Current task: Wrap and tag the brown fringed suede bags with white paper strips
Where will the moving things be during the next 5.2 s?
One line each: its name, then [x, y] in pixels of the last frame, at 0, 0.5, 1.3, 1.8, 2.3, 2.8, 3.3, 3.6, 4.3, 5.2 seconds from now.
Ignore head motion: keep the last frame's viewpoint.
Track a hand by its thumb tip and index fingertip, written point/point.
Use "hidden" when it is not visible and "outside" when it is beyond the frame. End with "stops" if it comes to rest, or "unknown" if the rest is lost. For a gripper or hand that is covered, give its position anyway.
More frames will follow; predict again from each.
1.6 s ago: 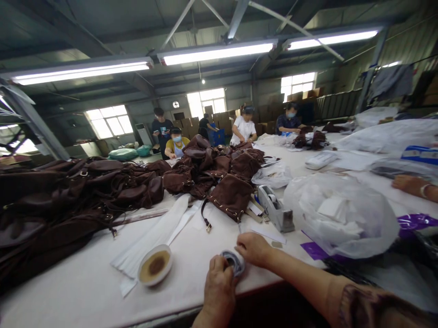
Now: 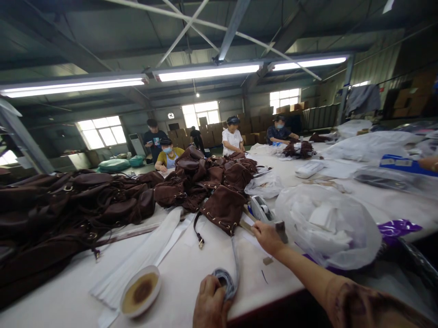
coiled paper-wrapped strap: [224, 282] [219, 269] [223, 267] [223, 268] [218, 270] [213, 269] [216, 284] [215, 285] [216, 285] [221, 288]
small cardboard strip: [248, 228] [245, 253] [234, 273] [235, 281] [230, 280] [224, 278] [217, 278] [216, 280] hidden hidden
left hand: [225, 299]/[227, 299] [222, 275]/[222, 281] [220, 264]/[223, 267] [222, 279]/[226, 283] [221, 279]/[224, 283] [215, 273]/[214, 281] [226, 289]/[229, 293] [226, 285]/[228, 289] [226, 285]/[225, 299] [230, 295]/[231, 301]
right hand: [253, 228]/[253, 233] [248, 254]/[255, 264] [233, 271]/[244, 282] [230, 268]/[226, 272] [226, 269]/[227, 279] [232, 296]/[226, 273] [225, 281]/[220, 289] [222, 281]/[221, 286] [220, 279]/[221, 284] [229, 290]/[226, 290]

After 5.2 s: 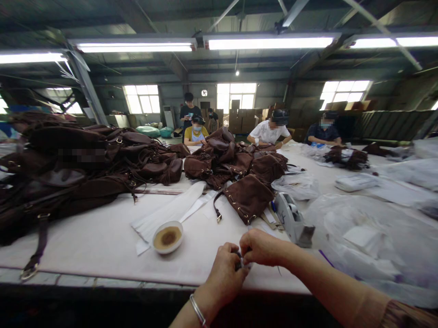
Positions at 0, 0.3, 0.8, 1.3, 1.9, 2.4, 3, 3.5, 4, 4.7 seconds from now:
coiled paper-wrapped strap: [240, 260] [239, 258] [239, 259] [244, 254] [245, 247] [248, 248] stops
left hand: [249, 268]/[248, 272] [247, 265]/[249, 265] [248, 270]/[251, 273] [250, 264]/[248, 270] [246, 253]/[246, 260] unknown
right hand: [248, 264]/[244, 262] [244, 260]/[248, 266] [248, 266]/[244, 266] [252, 267]/[242, 258] [314, 219]/[310, 224] [304, 211]/[306, 218] [313, 238]/[315, 243] [254, 252]/[259, 266] [253, 251]/[262, 265] [256, 255]/[260, 265]

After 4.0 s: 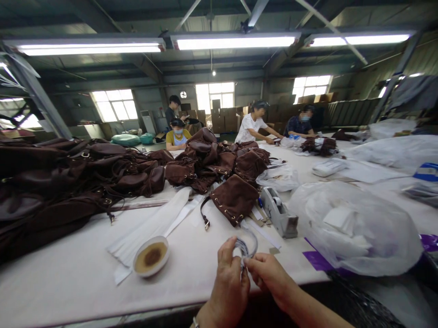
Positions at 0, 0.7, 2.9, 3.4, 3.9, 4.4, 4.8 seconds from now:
brown fringed suede bag: [234, 199] [234, 199] [231, 176] [236, 207] [238, 230] [233, 223] [234, 217]
coiled paper-wrapped strap: [240, 252] [242, 254] hidden [199, 222] stops
left hand: [238, 269]/[245, 264] [240, 262]/[242, 266] [229, 174]/[230, 170] [233, 216]/[241, 211] [231, 272]/[241, 258] [228, 270]/[234, 270] [238, 277]/[239, 269]
right hand: [241, 257]/[252, 269] [244, 261]/[250, 269] [224, 236]/[224, 235] [235, 245]/[231, 231] [257, 213]/[253, 215] [250, 226]/[247, 217] [251, 219]/[250, 213]

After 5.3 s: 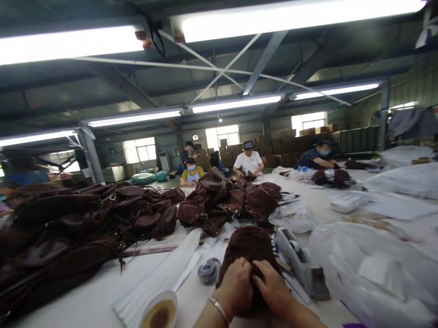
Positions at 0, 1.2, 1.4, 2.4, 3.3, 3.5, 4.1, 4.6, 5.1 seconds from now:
brown fringed suede bag: [249, 257] [253, 267] [255, 268] [266, 277] [268, 276] [266, 277] [266, 270] [271, 275] [247, 264]
right hand: [257, 276]/[252, 262] outside/[256, 321] [271, 320]/outside [267, 325]/outside [274, 326]/outside [274, 327]/outside [270, 325]/outside [274, 325]/outside [257, 297]/[259, 315]

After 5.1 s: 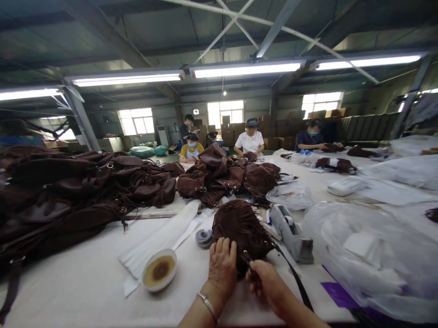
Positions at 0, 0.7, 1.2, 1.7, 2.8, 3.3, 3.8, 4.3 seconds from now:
brown fringed suede bag: [241, 232] [251, 240] [253, 242] [251, 242] [250, 240] [252, 242] [252, 245] [253, 241]
left hand: [234, 256]/[236, 242] [254, 257]/[260, 252] [259, 273]/[259, 290] unknown
right hand: [249, 259]/[248, 272] [254, 273]/[255, 286] [257, 279]/[258, 296] [252, 283]/[253, 296] [268, 274]/[258, 267] [252, 289]/[242, 272] [264, 272]/[245, 254] [246, 265]/[243, 265]

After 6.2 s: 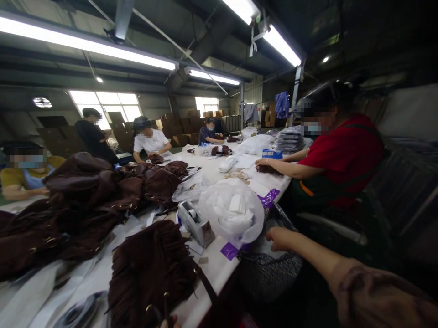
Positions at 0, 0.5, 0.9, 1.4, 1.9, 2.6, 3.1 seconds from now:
brown fringed suede bag: hidden hidden [148, 281] [141, 291] [141, 294] [147, 280] [148, 283]
white paper sheet: hidden hidden [217, 320] outside outside outside outside
right hand: [275, 248]/[269, 244] [274, 231]/[276, 237] [226, 307]/[225, 307] outside/[182, 326] outside outside unknown

